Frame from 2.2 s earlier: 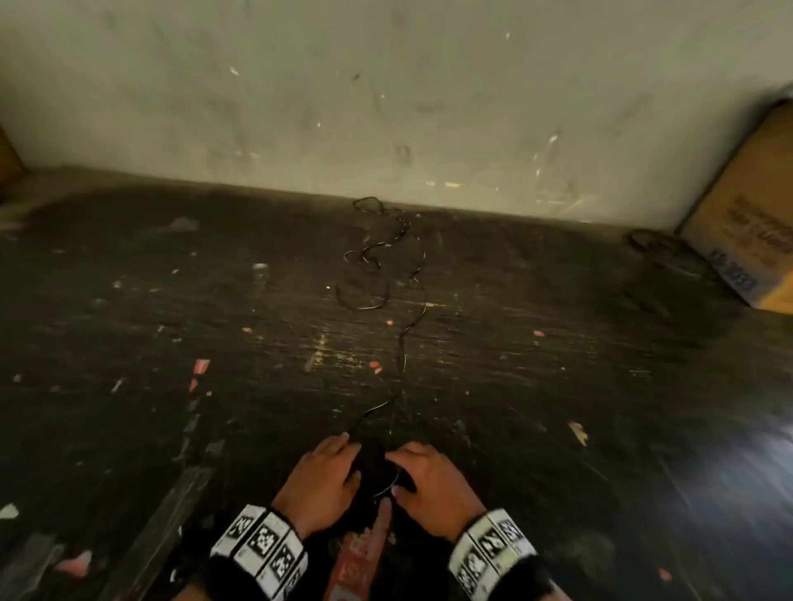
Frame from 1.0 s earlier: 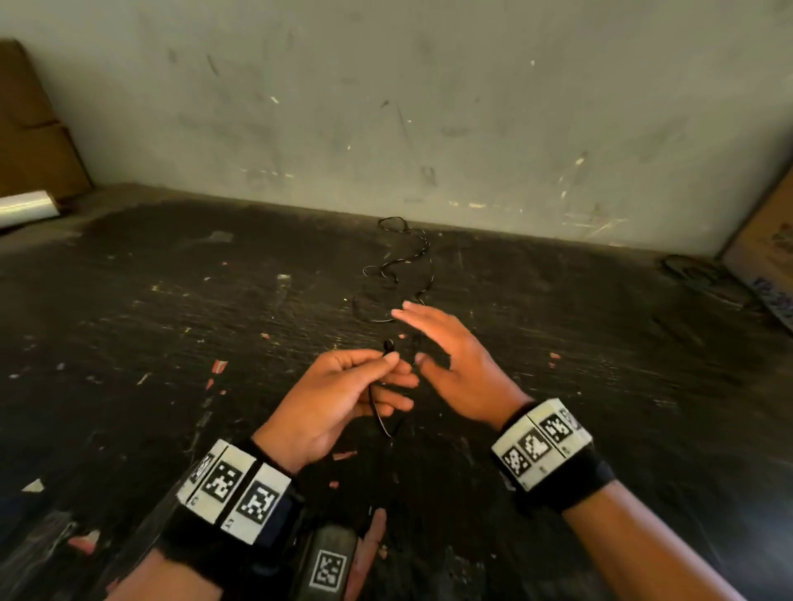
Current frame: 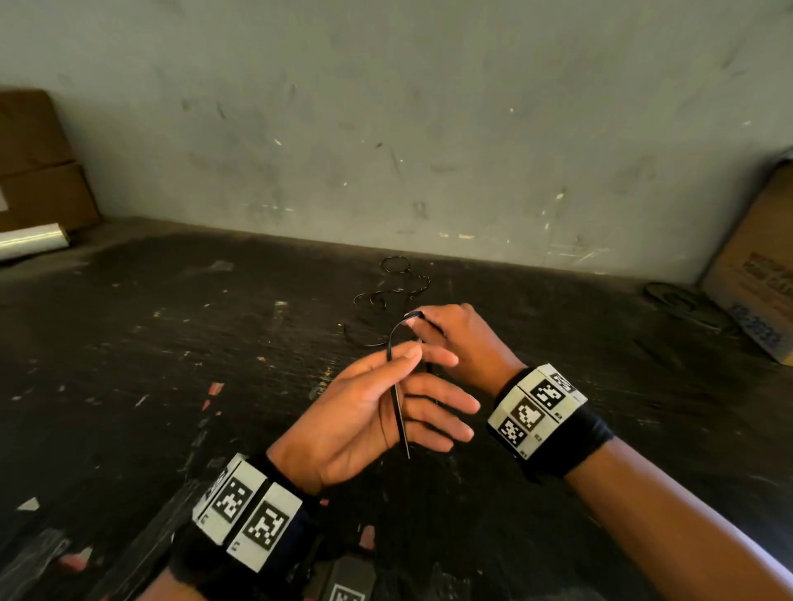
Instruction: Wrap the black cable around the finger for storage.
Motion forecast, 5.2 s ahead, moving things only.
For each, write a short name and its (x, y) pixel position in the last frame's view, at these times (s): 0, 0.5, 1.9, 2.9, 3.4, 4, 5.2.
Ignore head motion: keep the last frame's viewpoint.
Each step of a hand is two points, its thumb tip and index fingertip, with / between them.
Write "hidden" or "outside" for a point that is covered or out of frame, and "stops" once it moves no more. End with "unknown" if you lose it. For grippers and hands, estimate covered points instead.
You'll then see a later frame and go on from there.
black cable: (396, 327) (389, 335) (402, 340) (344, 355) (386, 383) (392, 357) (381, 370)
left hand: (415, 349)/(458, 360) (394, 330)/(443, 314) (394, 381)/(417, 334) (355, 300)/(354, 259) (396, 350)/(437, 317) (408, 293)/(469, 277) (378, 321)/(451, 315)
right hand: (408, 316)/(414, 344) (421, 320)/(416, 335) (434, 287)/(439, 278) (358, 419)/(364, 435) (447, 249)/(456, 250) (435, 278)/(451, 293) (455, 271)/(452, 274)

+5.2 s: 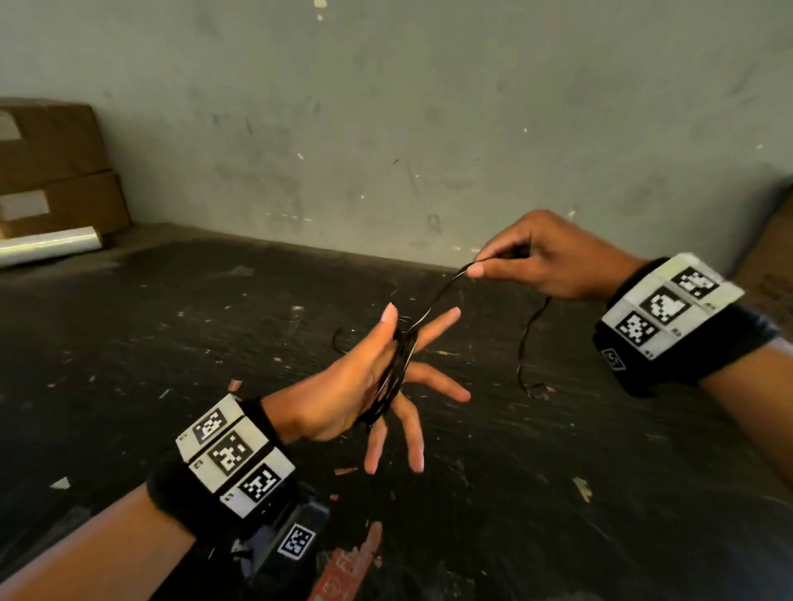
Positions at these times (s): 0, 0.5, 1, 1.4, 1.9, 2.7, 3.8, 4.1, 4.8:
black cable: (394, 369) (390, 317) (389, 332) (411, 384) (420, 301) (453, 366) (431, 308) (463, 352) (463, 274)
left hand: (399, 310)/(463, 313) (398, 254)/(434, 233) (406, 276)/(415, 242) (432, 326)/(478, 322) (420, 227)/(473, 218) (459, 304)/(512, 326) (432, 236)/(461, 243) (477, 274)/(527, 292) (429, 178)/(515, 197)
right hand: (467, 273)/(464, 278) (388, 370)/(370, 383) (387, 408)/(398, 425) (485, 271)/(495, 273) (439, 345)/(426, 355) (527, 278)/(550, 274) (449, 359)/(459, 375) (508, 272)/(535, 263) (477, 309)/(460, 316)

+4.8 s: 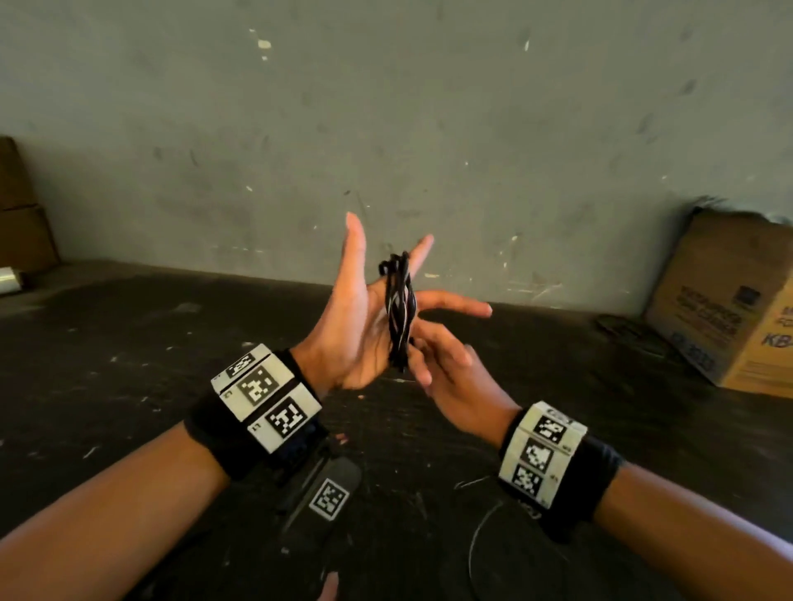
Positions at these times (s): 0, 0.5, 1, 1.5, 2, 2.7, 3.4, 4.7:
black cable: (399, 310) (377, 338) (390, 387) (391, 321) (360, 300) (393, 377) (356, 289) (354, 293)
left hand: (354, 224)/(442, 236) (375, 277)/(397, 261) (396, 326)/(439, 321) (359, 241)/(446, 253) (344, 234)/(377, 219) (394, 309)/(457, 309) (330, 218)/(375, 208) (393, 257)/(362, 220)
right hand: (417, 342)/(402, 350) (397, 369)/(408, 381) (463, 274)/(480, 270) (423, 340)/(403, 336) (375, 377)/(374, 393) (442, 249)/(462, 261) (367, 376)/(367, 384) (365, 371)/(361, 383)

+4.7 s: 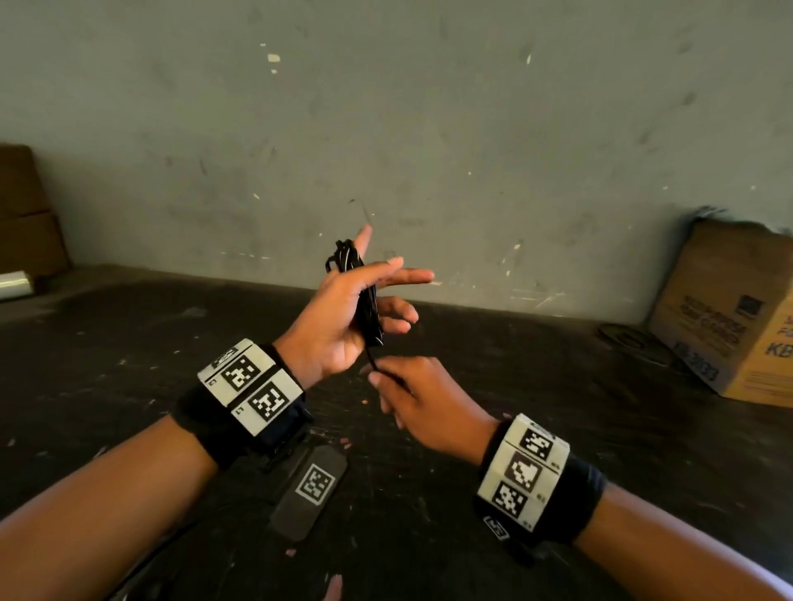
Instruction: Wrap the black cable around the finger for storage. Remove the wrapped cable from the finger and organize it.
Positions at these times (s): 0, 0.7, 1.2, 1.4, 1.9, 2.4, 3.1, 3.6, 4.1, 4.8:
black cable: (362, 297) (379, 366) (379, 402) (376, 396) (380, 405) (398, 374) (375, 350) (302, 380) (172, 495) outside
left hand: (401, 263)/(370, 228) (412, 293)/(427, 347) (401, 316)/(422, 410) (409, 313)/(412, 409) (424, 323)/(425, 413) (398, 365)/(408, 340) (363, 311)/(368, 327) (301, 320)/(301, 342) (179, 420)/(175, 449) (75, 540)/(41, 576)
right hand: (372, 374)/(367, 385) (380, 404)/(386, 393) (379, 424)/(384, 421) (375, 413)/(381, 414) (375, 415)/(389, 423) (413, 336)/(409, 349) (373, 347)/(394, 298) (310, 343)/(321, 331) (184, 455)/(192, 438) (146, 580)/(159, 584)

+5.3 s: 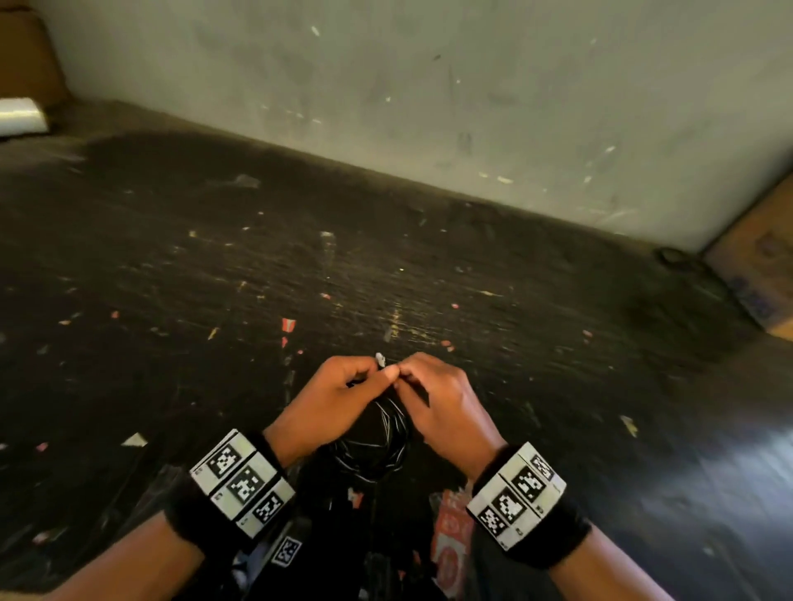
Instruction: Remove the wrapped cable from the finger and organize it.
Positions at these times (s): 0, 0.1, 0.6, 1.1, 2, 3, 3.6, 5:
black cable: (373, 436) (391, 426) (490, 392) (583, 365) (617, 332) (613, 322) (616, 324) (629, 366)
black cable tie strap: (382, 363) (401, 356) (499, 329) (583, 302) (745, 286) (624, 281) (625, 277) (641, 309)
left hand: (389, 370)/(380, 398) (407, 364)/(397, 393) (493, 343)/(484, 370) (582, 318)/(568, 345) (608, 252)/(600, 299) (606, 245)/(619, 283) (609, 248)/(618, 282) (636, 290)/(611, 331)
right hand: (393, 383)/(386, 380) (413, 380)/(403, 371) (501, 333)/(497, 340) (575, 299)/(569, 309) (729, 305)/(734, 291) (626, 291)/(623, 289) (644, 296)/(621, 290) (651, 310)/(657, 270)

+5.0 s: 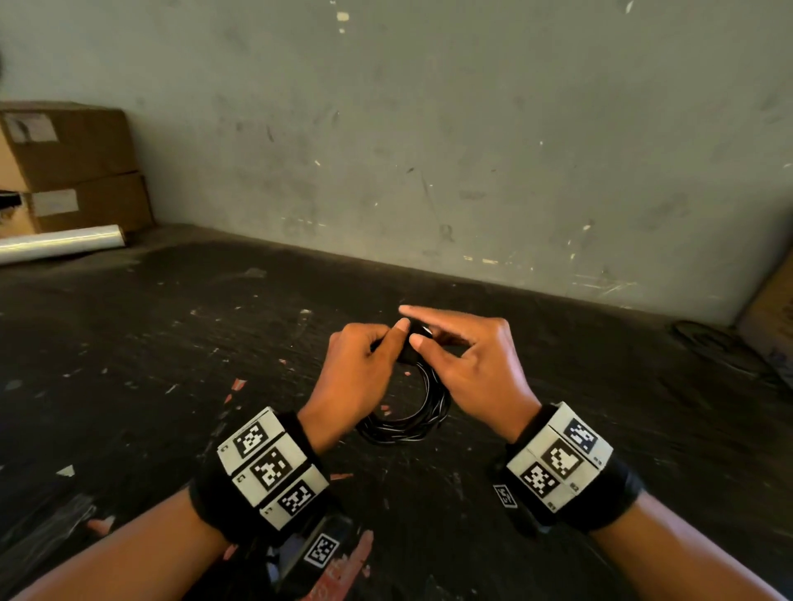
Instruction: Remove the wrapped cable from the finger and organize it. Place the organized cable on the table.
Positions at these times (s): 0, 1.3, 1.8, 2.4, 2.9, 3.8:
black cable: (405, 390) (349, 405) (148, 503) (101, 531) (214, 510) (329, 461)
black cable tie strap: (413, 337) (375, 441) (141, 556) (58, 594) (139, 569) (310, 519)
black cable tie strap: hidden hidden hidden hidden (256, 460) (363, 409)
left hand: (407, 320)/(404, 361) (356, 334)/(349, 381) (148, 439)/(148, 468) (111, 450)/(118, 481) (249, 444)/(233, 470) (348, 389)/(347, 411)
right hand: (416, 336)/(406, 299) (351, 381)/(351, 349) (196, 460)/(220, 489) (197, 528)/(202, 531) (248, 462)/(236, 452) (395, 418)/(377, 384)

